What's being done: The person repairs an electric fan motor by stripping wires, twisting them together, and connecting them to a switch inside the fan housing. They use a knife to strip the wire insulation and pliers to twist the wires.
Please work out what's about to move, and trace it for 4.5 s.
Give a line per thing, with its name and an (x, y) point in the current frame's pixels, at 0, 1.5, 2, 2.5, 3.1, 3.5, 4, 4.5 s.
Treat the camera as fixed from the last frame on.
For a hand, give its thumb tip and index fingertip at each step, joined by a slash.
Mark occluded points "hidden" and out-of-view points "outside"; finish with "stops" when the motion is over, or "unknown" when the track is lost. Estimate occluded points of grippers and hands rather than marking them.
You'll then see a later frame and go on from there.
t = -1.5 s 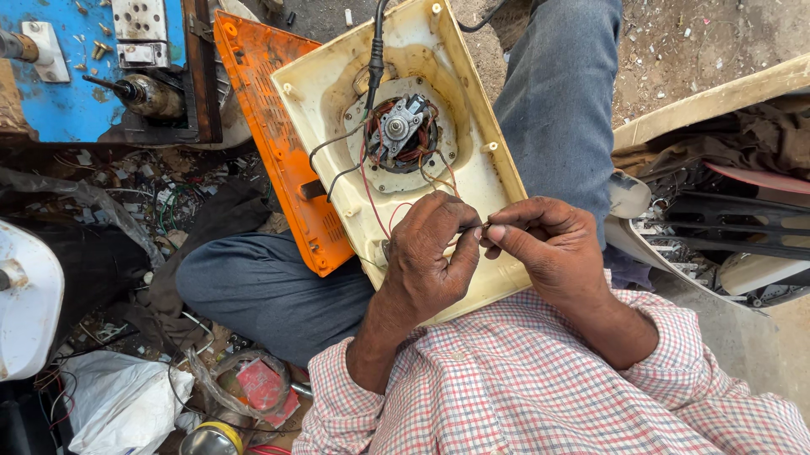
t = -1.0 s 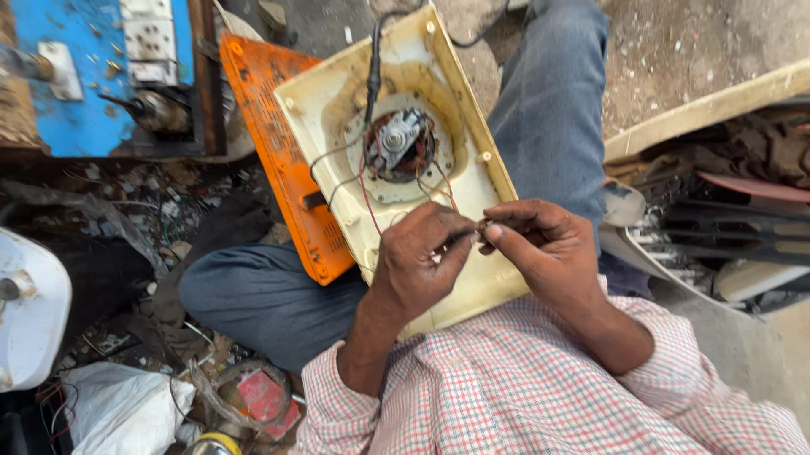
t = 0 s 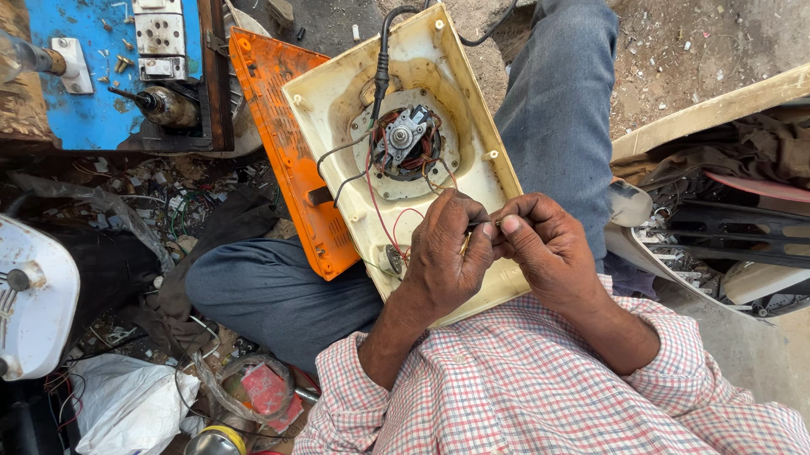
blue-handled needle-nose pliers: hidden hidden hidden hidden (140, 424) (558, 292) (592, 215) (580, 186)
black motor wire: (491, 225) hidden (457, 190) (484, 170) (467, 245) (471, 235) (476, 221) (472, 208)
left hand: (486, 227)/(478, 221) (128, 444)/(101, 452) (234, 339)/(224, 332) (238, 337)/(247, 333) (186, 372)/(139, 353) (512, 342)/(520, 289) (471, 230)/(467, 219) (471, 217)/(468, 205)

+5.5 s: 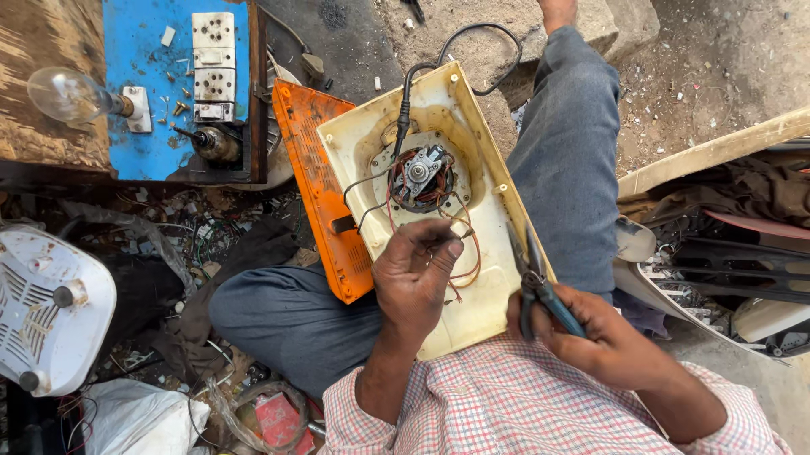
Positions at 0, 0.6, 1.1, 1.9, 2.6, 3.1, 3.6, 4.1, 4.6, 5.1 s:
blue-handled needle-nose pliers: (534, 281) (511, 269) (508, 264) (488, 267) (505, 257) (553, 216) (558, 219) (590, 209) (267, 382) hidden
black motor wire: (463, 235) (459, 231) (469, 235) (470, 258) (451, 240) (485, 254) (489, 255) (481, 267) (472, 280) (476, 267)
left hand: (457, 245)/(446, 226) (452, 242)/(432, 213) (462, 245)/(438, 210) (463, 260)/(452, 240) (444, 249)/(437, 240) (479, 265)/(471, 254) (483, 261)/(473, 260) (488, 293)/(442, 237) (265, 373)/(266, 362) (305, 383)/(296, 384)
right hand: (544, 339)/(533, 316) (516, 302)/(515, 290) (506, 296)/(520, 273) (471, 291)/(494, 275) (514, 280)/(504, 234) (509, 255)/(513, 238) (511, 257)/(519, 239) (553, 232)/(551, 220) (467, 392)/(444, 342) (505, 285)/(491, 263)

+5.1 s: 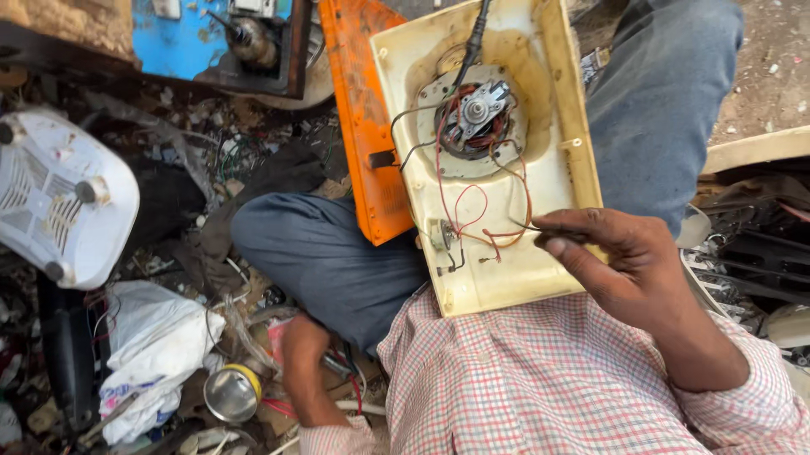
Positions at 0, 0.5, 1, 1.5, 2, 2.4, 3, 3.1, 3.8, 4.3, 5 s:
black motor wire: (525, 226) (542, 178) (532, 169) (522, 160) (522, 160) (531, 155) (545, 147) (549, 160) stops
yellow motor wire: (509, 241) (509, 241) (509, 241) (461, 228) (474, 230) (483, 231) (521, 219) stops
reddish-brown motor wire: (500, 234) (500, 234) (500, 234) (500, 234) (500, 234) (500, 234) (500, 234) (500, 234) (547, 166) (536, 203) (558, 150)
thin red wire: (462, 209) (462, 209) (476, 199) (463, 195) (463, 195) (463, 195) (463, 195) (463, 195) (463, 195) (469, 202) (464, 215)
left hand: (319, 313)/(309, 312) (473, 243)/(454, 198) (510, 321)/(519, 305) (439, 253)/(436, 234) (454, 236)/(444, 225) (454, 236)/(446, 227) (480, 256)/(484, 234) (485, 255)/(492, 232) (446, 243)/(450, 224) (516, 246)/(499, 228) (458, 240)/(459, 228)
right hand: (555, 251)/(544, 225) (591, 182)/(588, 169) (515, 188)/(494, 189) (472, 234)/(465, 220) (494, 236)/(486, 218) (504, 230)/(499, 215) (565, 192)/(564, 174) (563, 202)/(565, 176) (562, 209)/(563, 194) (538, 200)/(532, 175) (528, 213)/(538, 199)

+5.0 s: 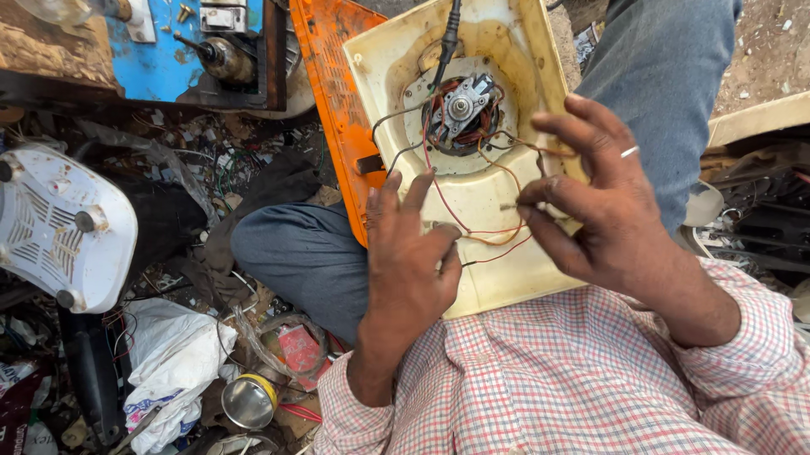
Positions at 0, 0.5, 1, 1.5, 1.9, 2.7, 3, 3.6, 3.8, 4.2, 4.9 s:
yellow motor wire: (516, 209) hidden hidden hidden hidden (491, 188) (476, 191) (459, 194) (474, 157) hidden hidden
reddish-brown motor wire: (538, 152) (510, 209) (513, 206) hidden hidden (479, 228) (479, 228) (479, 228) (479, 228) (479, 228) hidden
thin red wire: (456, 217) (443, 200) (449, 217) (451, 218) (444, 210) (426, 184) (418, 136) (436, 190) (449, 195) (453, 209) (360, 172)
left hand: (452, 243)/(452, 231) (482, 254)/(478, 243) (461, 252)/(452, 234) (397, 232)/(377, 220) (421, 245)/(416, 225) (400, 181)/(405, 169) (475, 197)/(479, 185) (434, 183)/(433, 165) (426, 218)/(425, 195) (441, 216)/(437, 199) (377, 231)/(365, 212)
right hand: (520, 212)/(529, 197) (498, 262)/(499, 234) (506, 252)/(498, 231) (487, 221)/(482, 212) (461, 217)/(465, 210) (551, 158)/(553, 146) (479, 140)/(478, 129) (474, 215)/(469, 191) (485, 195)/(478, 179) (478, 204)/(481, 157) (443, 226)/(443, 207)

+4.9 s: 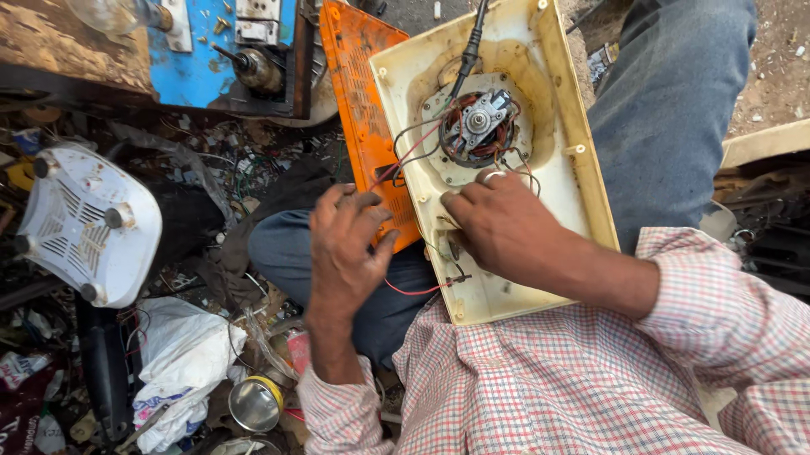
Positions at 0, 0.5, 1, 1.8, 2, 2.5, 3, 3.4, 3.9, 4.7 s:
thin red wire: (382, 179) (398, 211) stops
left hand: (393, 238)/(383, 219) (430, 244)/(420, 225) (461, 247)/(449, 234) (442, 246)/(404, 209) (442, 244)/(405, 208) (441, 244)/(394, 206) (441, 244)/(396, 208) (440, 245)/(395, 207) stops
right hand: (459, 236)/(459, 217) (482, 257)/(465, 226) (472, 247)/(467, 234) (471, 236)/(467, 224) (469, 240)/(463, 227) (473, 233)/(466, 220) (471, 239)/(463, 224) stops

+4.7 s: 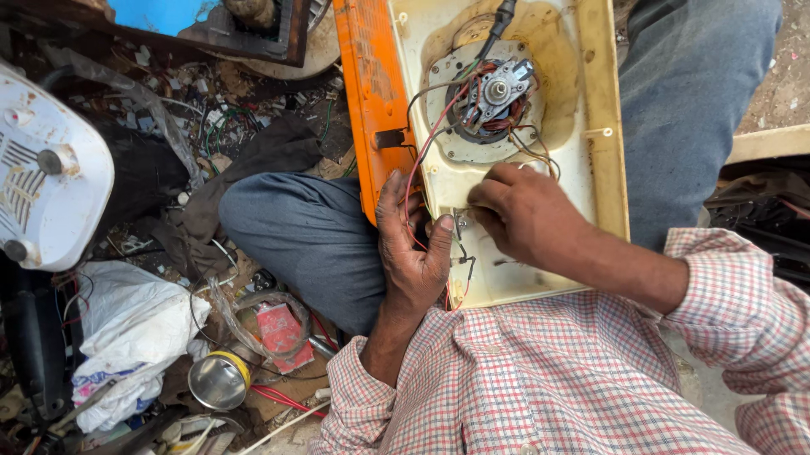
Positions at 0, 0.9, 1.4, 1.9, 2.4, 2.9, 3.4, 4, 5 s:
black motor wire: hidden (542, 225) (565, 191) (570, 193) (556, 156) stops
yellow motor wire: (535, 153) (523, 230) (523, 230) (523, 230) (509, 225) (495, 220) (515, 150) (514, 154) (517, 159)
reddish-brown motor wire: hidden (534, 231) (534, 231) (534, 231) (494, 185) (456, 167) (456, 166) (461, 168) (465, 164)
left hand: (446, 219)/(396, 175) (416, 253)/(395, 227) (516, 281)/(505, 258) (472, 247)/(467, 238) (485, 231)/(487, 208) (441, 210)/(433, 201) (446, 207)/(438, 195) (446, 207)/(439, 194) (448, 200)/(442, 191)
right hand: (476, 219)/(475, 205) (585, 219)/(569, 197) (570, 272)/(557, 254) (579, 258)/(567, 237) (497, 234)/(494, 221) (506, 214)/(507, 203) (478, 215)/(483, 210) (475, 216)/(488, 210) (469, 219)/(479, 212)

